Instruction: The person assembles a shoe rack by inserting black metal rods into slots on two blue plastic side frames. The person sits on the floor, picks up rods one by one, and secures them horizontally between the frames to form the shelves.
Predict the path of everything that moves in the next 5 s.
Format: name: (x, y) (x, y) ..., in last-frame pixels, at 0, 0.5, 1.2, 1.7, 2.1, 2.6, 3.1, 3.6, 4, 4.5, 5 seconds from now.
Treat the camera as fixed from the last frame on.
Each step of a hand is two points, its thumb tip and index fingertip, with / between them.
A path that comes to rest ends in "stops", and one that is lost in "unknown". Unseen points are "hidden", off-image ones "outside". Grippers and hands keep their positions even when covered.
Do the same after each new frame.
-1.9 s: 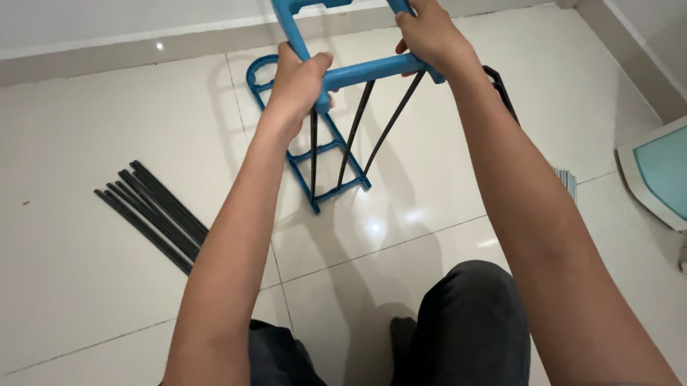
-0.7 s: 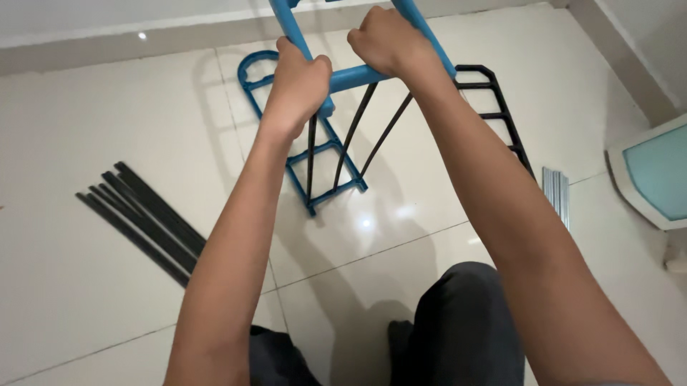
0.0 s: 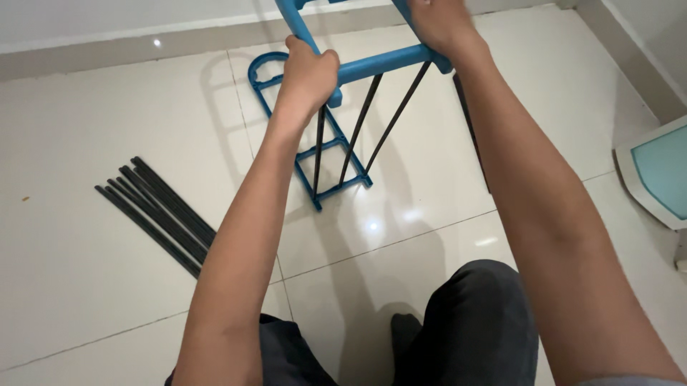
blue shoe rack with black rods: (356, 113) (361, 113) (355, 115) (350, 117) (350, 120) (335, 122) (340, 128) (327, 131) (347, 110) (341, 124) (323, 141)
left hand: (327, 58)/(290, 39) (323, 54)/(293, 30) (330, 51)/(297, 32) (332, 41)/(335, 62) (326, 54)/(322, 74) (266, 47)/(257, 69) (369, 101)/(370, 74) (321, 89)/(335, 81) (250, 83)/(293, 70) (257, 114)/(253, 105) (233, 155)/(228, 157)
right hand: outside/(415, 1) (410, 2)/(410, 26) (411, 21)/(416, 42) unknown

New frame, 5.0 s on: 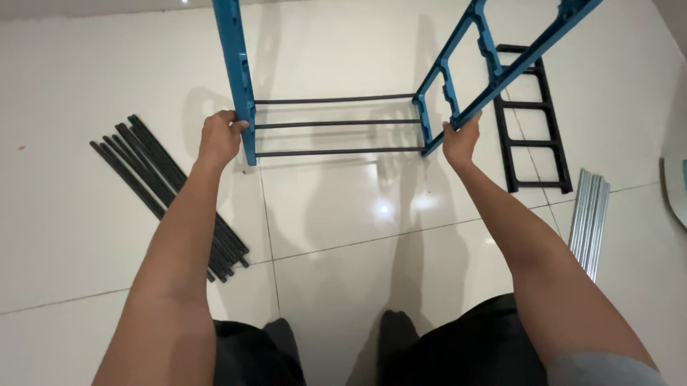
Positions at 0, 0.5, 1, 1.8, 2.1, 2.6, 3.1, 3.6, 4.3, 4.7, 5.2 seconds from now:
blue shoe rack with black rods: (341, 118) (323, 101) (323, 107) (323, 107) (323, 107) (323, 107) (323, 107) (323, 107) (321, 95) stops
black metal rod: hidden hidden hidden (207, 173) (180, 175) (303, 135) (336, 122) (347, 112) (342, 108) (345, 105) (348, 100)
left hand: (244, 122)/(239, 123) (226, 122)/(221, 115) (180, 165)/(169, 158) (87, 276)/(77, 269) (107, 201)/(78, 190) (201, 115)/(207, 115) (230, 98)/(229, 102) (215, 110)/(202, 95) (212, 114)/(211, 102) (211, 114)/(213, 104) (221, 122)/(221, 108)
right hand: (448, 123)/(471, 106) (431, 113)/(450, 94) (334, 168)/(339, 156) (235, 227)/(244, 220) (258, 213)/(256, 207) (393, 153)/(385, 144) (323, 131)/(324, 123) (320, 110)/(322, 112) (312, 107)/(313, 107) (315, 104)/(316, 103) (315, 103)/(317, 102)

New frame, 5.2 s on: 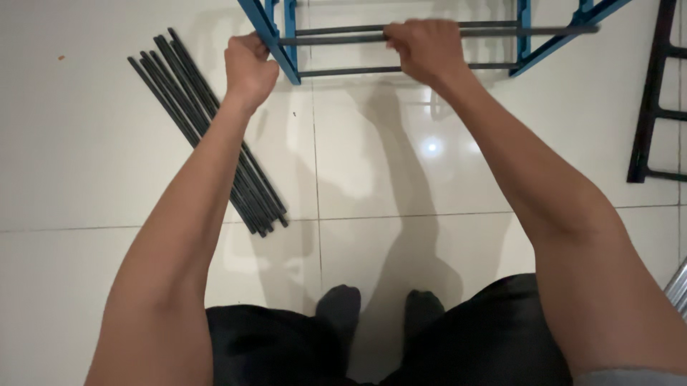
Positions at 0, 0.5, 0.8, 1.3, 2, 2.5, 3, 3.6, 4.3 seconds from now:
black metal rod: (432, 35) (433, 41) (413, 32) (415, 36) (404, 35) (406, 32) (405, 33) (426, 24) (426, 24)
left hand: (270, 59)/(271, 39) (285, 46)/(261, 43) (367, 42)/(363, 21) (436, 46)/(457, 28) (426, 41)/(448, 29) (427, 40)/(450, 30) (430, 44)/(449, 32) (317, 23)/(307, 43) (285, 36)/(274, 33)
right hand: (390, 39)/(392, 38) (406, 27)/(412, 19) (535, 18)/(550, 34) (587, 4)/outside (584, 7)/outside (571, 34)/(558, 33) (555, 43)/(555, 35) (554, 51)/(557, 42) (578, 33)/(568, 38)

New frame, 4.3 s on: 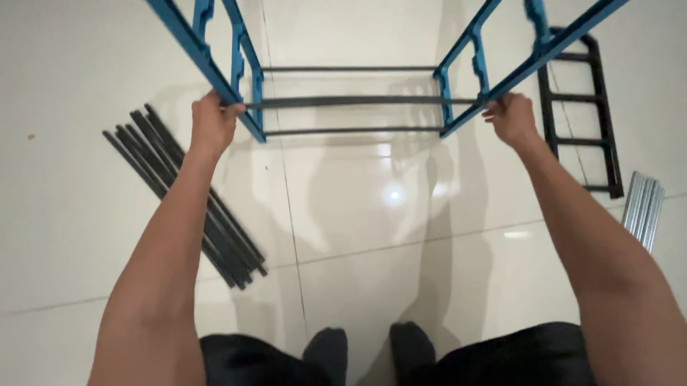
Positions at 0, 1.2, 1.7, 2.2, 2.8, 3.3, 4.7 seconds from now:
blue shoe rack with black rods: (352, 91) (359, 94) (359, 94) (359, 94) (359, 94) (359, 94) (379, 81)
black metal rod: hidden hidden hidden hidden (211, 164) (221, 182) (422, 39)
left hand: (241, 106)/(231, 104) (197, 145)/(182, 130) (117, 266)/(107, 257) (126, 231)/(121, 221) (264, 243)/(260, 231) (275, 243)/(267, 242) (255, 58)/(227, 43)
right hand: (493, 101)/(487, 105) (416, 117)/(424, 131) (242, 222)/(264, 214) (277, 188)/(287, 185) (348, 162)/(355, 159) (346, 172)/(352, 168) (436, 67)/(437, 50)

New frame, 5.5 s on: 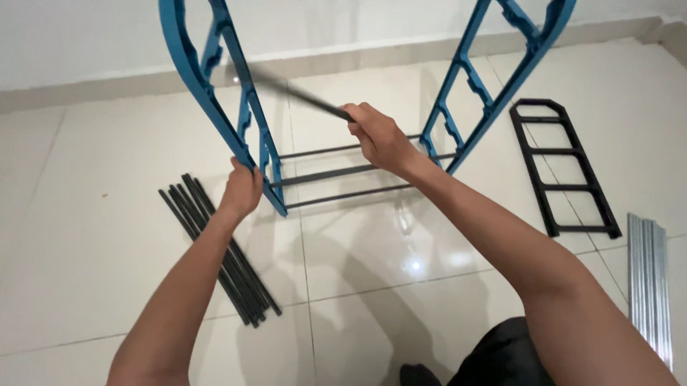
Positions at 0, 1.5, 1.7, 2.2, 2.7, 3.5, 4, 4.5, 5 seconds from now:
black metal rod: (338, 113) (381, 124) (378, 126) (378, 127) (378, 128) (377, 129) (375, 130) (367, 133) (365, 136)
left hand: (256, 168)/(231, 158) (260, 154)/(262, 161) (262, 154)/(264, 159) (260, 153)/(262, 159) (259, 152)/(264, 158) (260, 153)/(265, 158) (259, 153)/(262, 164) stops
right hand: (349, 123)/(340, 109) (347, 134)/(338, 131) (347, 136)/(336, 133) (345, 136)/(336, 133) (346, 137)/(336, 134) (342, 137)/(335, 134) (342, 138)/(334, 135) (340, 139)/(329, 137) (303, 175)/(306, 172)

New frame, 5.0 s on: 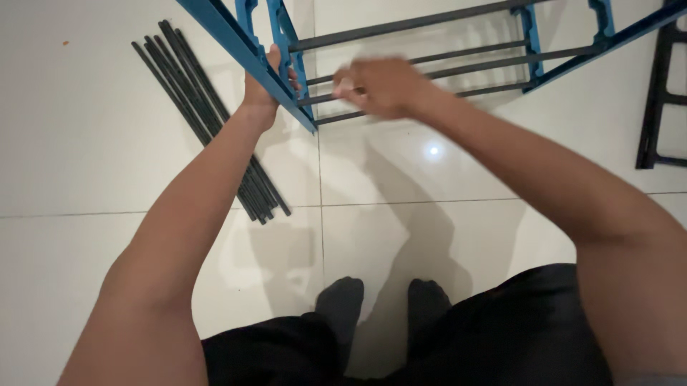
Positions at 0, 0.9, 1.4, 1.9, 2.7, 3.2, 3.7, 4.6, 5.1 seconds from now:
blue shoe rack with black rods: (419, 56) (419, 54) (443, 69) (443, 69) (451, 87) (454, 87) (456, 85) (436, 85) (442, 82)
black metal rod: (449, 73) (452, 73) (451, 78) (461, 90) (472, 114) stops
black metal rod: (421, 20) (421, 20) (421, 20) (421, 20) (427, 71) (427, 60) (423, 68) (433, 67) (461, 58)
left hand: (275, 44)/(287, 62) (272, 46)/(284, 61) (374, 155)/(364, 158) (434, 102)/(435, 91) (525, 69)/(571, 45) (525, 60)/(564, 49) (534, 67)/(546, 54) (524, 63)/(516, 45) (373, 156)/(361, 166)
right hand: (341, 90)/(344, 84) (335, 100)/(344, 93) (499, 46)/(507, 58) (646, 68)/(634, 66) (630, 43)/(601, 60) (623, 50)/(619, 66) (620, 45)/(618, 68) (606, 36)/(586, 55) (605, 25)/(584, 40)

